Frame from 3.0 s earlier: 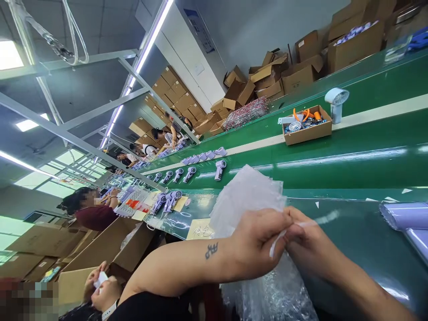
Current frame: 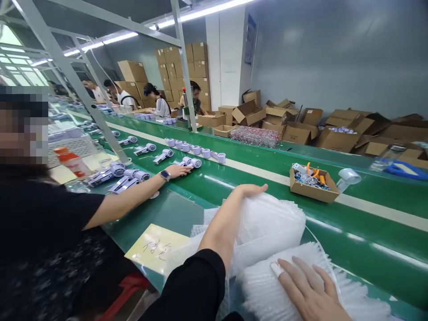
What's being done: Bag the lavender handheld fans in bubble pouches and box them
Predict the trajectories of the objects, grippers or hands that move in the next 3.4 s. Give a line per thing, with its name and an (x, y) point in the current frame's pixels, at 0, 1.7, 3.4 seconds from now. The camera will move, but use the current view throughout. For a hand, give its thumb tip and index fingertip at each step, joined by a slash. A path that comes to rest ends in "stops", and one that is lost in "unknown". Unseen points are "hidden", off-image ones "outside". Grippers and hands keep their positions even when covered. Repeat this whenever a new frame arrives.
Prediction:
large stack of bubble pouches: (274, 254) (284, 288) (239, 292)
left hand: (269, 186)/(263, 189) (234, 256)/(231, 239) (186, 233)/(197, 233)
right hand: (302, 299)/(278, 274) (341, 303)/(343, 280) (211, 264)/(216, 226)

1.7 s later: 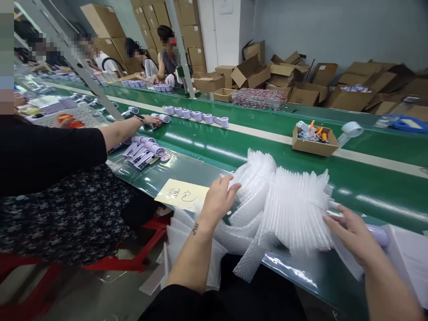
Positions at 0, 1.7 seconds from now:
large stack of bubble pouches: (281, 207) (247, 210)
left hand: (243, 187)/(239, 178) (201, 177)/(211, 177)
right hand: (323, 214)/(327, 204) (225, 194)/(225, 172)

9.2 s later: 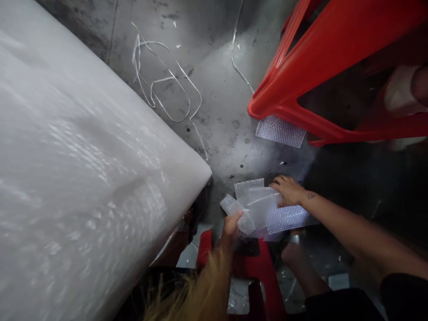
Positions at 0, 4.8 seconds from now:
left hand: (244, 211)/(244, 209) (281, 250)/(277, 245)

